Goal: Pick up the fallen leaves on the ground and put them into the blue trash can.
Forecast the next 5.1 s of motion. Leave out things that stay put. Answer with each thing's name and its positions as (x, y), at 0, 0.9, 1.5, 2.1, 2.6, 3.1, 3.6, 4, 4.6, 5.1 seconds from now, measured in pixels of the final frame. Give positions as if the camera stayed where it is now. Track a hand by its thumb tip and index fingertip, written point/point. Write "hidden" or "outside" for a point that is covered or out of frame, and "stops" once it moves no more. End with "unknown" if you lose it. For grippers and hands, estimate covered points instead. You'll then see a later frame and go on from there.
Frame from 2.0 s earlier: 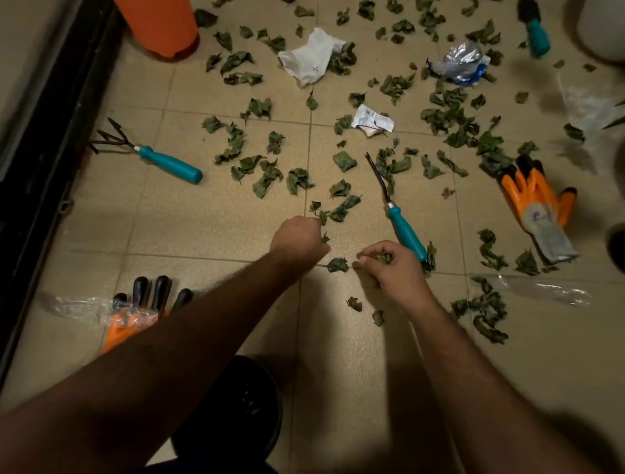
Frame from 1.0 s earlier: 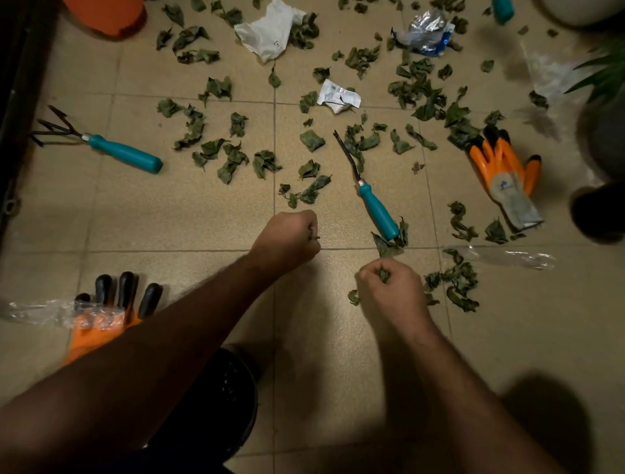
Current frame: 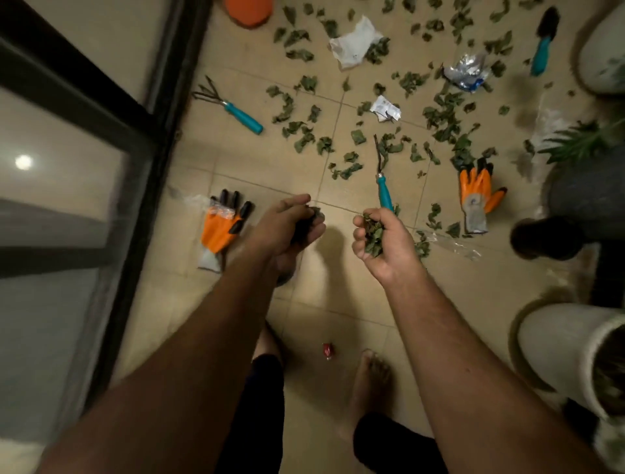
bunch of dry green leaves: (306, 223) outside outside outside outside hidden hidden hidden hidden hidden
bunch of dry green leaves: (373, 236) outside outside outside outside hidden hidden hidden hidden hidden
left hand: (309, 214)/(308, 201) outside outside outside outside outside outside outside outside (616, 447)/(550, 398)
right hand: (365, 216)/(363, 213) outside outside outside outside outside outside outside outside outside

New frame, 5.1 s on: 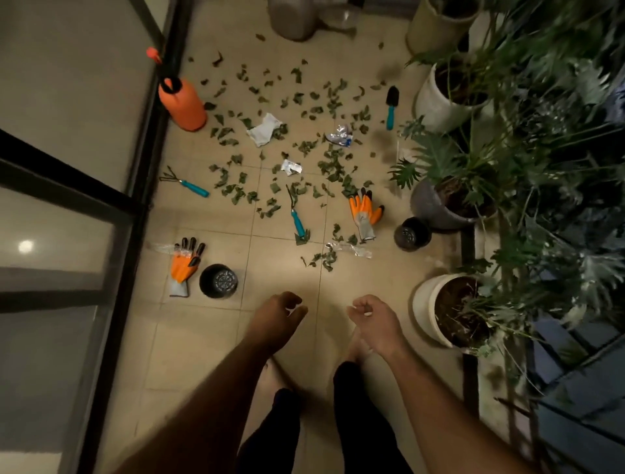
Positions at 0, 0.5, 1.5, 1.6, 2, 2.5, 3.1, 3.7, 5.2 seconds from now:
bunch of dry green leaves: (326, 258) (326, 258) (326, 258) (329, 260) (336, 264) (351, 263) (348, 253) (337, 261) (335, 258)
left hand: (308, 305)/(300, 298) (343, 253)/(336, 249) (312, 257)/(310, 250) (315, 259)/(312, 252) (320, 267)/(310, 260) (314, 266)/(313, 266) (316, 251)/(306, 251) (309, 250)/(311, 247) (314, 250)/(313, 249)
right hand: (348, 309)/(351, 307) (373, 263)/(376, 257) (327, 265)/(332, 263) (324, 267)/(329, 262) (332, 268)/(334, 268) (351, 261)/(348, 257) (342, 254)/(344, 255) (331, 264)/(336, 261) (331, 259)/(334, 261)

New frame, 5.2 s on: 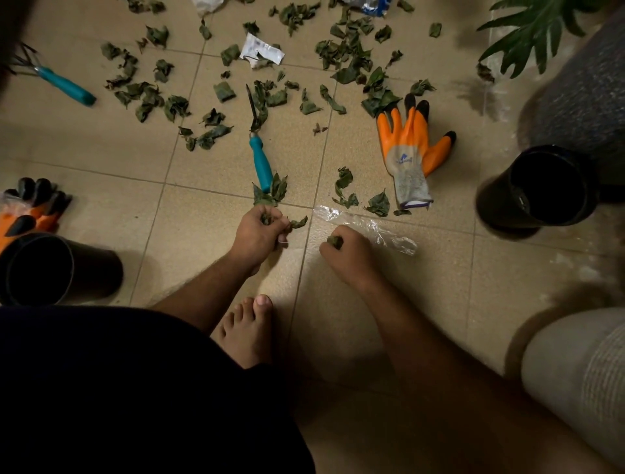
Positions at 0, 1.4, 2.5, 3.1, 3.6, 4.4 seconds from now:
bunch of dry green leaves: (272, 221) (303, 193) (337, 194) (333, 183) (277, 203) (276, 182)
bunch of dry green leaves: (335, 241) (380, 205) (418, 217) (408, 224) (368, 202) (325, 170)
left hand: (284, 219)/(283, 216) (321, 194)/(323, 192) (351, 200)/(348, 191) (344, 176)/(339, 185) (286, 186)/(290, 185) (287, 189)/(272, 168)
right hand: (325, 244)/(330, 248) (368, 208)/(379, 212) (407, 219)/(409, 224) (406, 213)/(405, 213) (354, 189)/(351, 191) (318, 172)/(317, 175)

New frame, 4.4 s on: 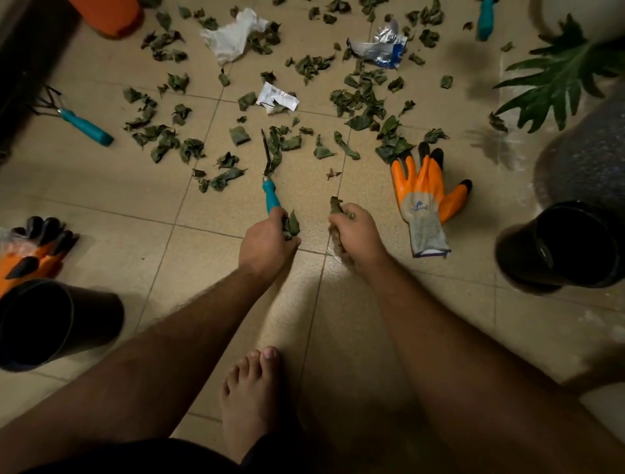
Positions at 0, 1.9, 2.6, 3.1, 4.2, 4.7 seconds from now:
bunch of dry green leaves: (289, 228) (280, 176) (328, 171) (294, 180) (291, 160) (291, 156)
bunch of dry green leaves: (339, 217) (346, 201) (370, 188) (353, 150) (341, 138) (355, 166)
left hand: (300, 234)/(284, 213) (298, 171)/(290, 174) (329, 171)/(330, 163) (300, 163)/(309, 168) (301, 152)/(304, 154) (299, 140)/(303, 145)
right hand: (332, 219)/(331, 222) (349, 190)/(341, 182) (364, 181)/(367, 179) (353, 152)/(356, 138) (335, 138)/(345, 125) (354, 148)/(344, 152)

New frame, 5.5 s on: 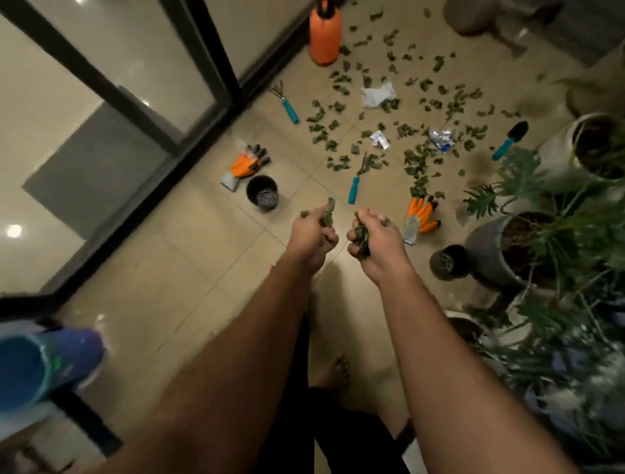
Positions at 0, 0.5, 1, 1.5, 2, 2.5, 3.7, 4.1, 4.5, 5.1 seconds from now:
bunch of dry green leaves: (325, 218) (111, 332) outside outside outside outside hidden hidden hidden hidden
bunch of dry green leaves: (362, 237) (153, 316) outside outside outside outside hidden hidden hidden hidden
left hand: (322, 206)/(328, 212) (99, 304)/(99, 322) outside outside outside outside outside outside outside (199, 228)/(217, 208)
right hand: (358, 211)/(357, 215) (140, 292)/(140, 300) outside outside outside outside outside outside (158, 473)/(214, 432) (309, 304)/(329, 292)

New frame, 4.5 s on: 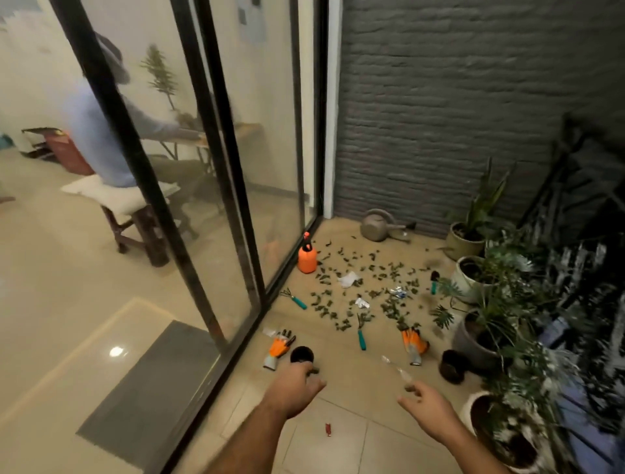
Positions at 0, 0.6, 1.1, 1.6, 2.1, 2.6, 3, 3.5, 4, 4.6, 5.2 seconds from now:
bunch of dry green leaves: hidden hidden hidden hidden hidden hidden (393, 304) (399, 313) (393, 313) stops
bunch of dry green leaves: hidden hidden hidden hidden hidden hidden (429, 309) (425, 313) (422, 317) (419, 315) (411, 314)
left hand: (325, 380)/(319, 371) (358, 319)/(353, 318) (350, 276)/(347, 279) (373, 250)/(368, 253) (372, 251)/(369, 254) (380, 292)/(379, 293) (395, 315)/(394, 316) (403, 313)/(403, 313) (394, 311)/(394, 312) (400, 322)/(395, 322) (398, 319)/(396, 319)
right hand: (397, 398)/(403, 391) (406, 336)/(409, 335) (396, 295)/(399, 298) (403, 254)/(405, 257) (394, 261)/(395, 263) (390, 307)/(391, 311) (409, 325)/(409, 325) unknown

